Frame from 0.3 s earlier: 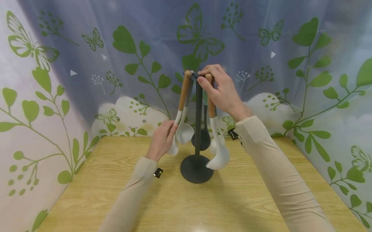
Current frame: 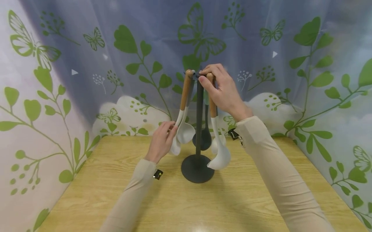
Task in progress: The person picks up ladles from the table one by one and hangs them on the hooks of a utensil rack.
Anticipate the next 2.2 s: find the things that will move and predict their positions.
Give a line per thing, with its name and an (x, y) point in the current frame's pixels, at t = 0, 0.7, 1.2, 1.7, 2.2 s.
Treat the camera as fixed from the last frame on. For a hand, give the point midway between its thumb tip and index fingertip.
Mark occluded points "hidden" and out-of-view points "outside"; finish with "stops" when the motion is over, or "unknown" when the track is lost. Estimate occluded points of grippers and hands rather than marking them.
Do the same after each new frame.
left hand: (178, 125) (171, 130) (164, 136) (159, 136) (157, 135)
right hand: (200, 78) (200, 78) (200, 78) (200, 77) (209, 71)

